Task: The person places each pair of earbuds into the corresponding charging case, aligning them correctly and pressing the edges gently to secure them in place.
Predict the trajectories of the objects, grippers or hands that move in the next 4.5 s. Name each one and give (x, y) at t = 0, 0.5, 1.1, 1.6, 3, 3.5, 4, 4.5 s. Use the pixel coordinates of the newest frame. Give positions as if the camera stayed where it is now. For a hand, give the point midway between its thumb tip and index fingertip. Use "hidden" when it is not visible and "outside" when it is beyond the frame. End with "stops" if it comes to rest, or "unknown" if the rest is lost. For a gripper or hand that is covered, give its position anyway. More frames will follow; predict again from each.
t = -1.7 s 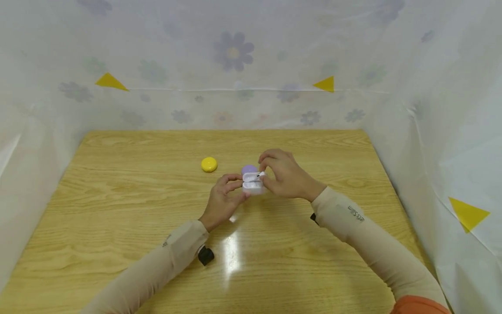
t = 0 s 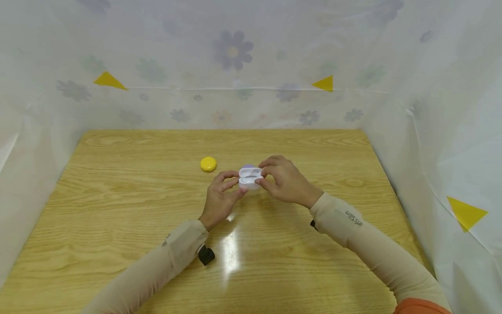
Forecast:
white earbud: hidden hidden hidden (293, 167) (255, 169) (249, 175) stops
right hand: (262, 182) (261, 183) (284, 158) (295, 168) (259, 170) (251, 177) (249, 179) (254, 175)

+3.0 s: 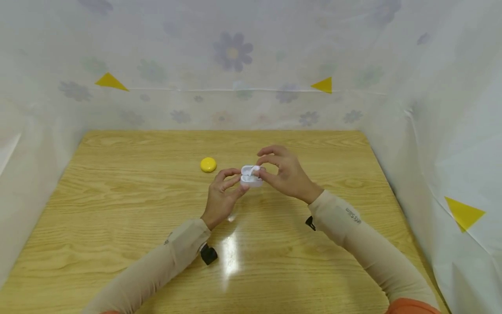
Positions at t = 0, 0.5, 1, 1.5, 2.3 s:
white earbud charging case: (251, 177) (250, 178) (249, 177) (252, 178) (261, 176)
white earbud: (255, 169) (249, 175) (246, 177) (248, 177) hidden
right hand: (259, 171) (251, 177) (249, 180) (254, 176) (264, 177)

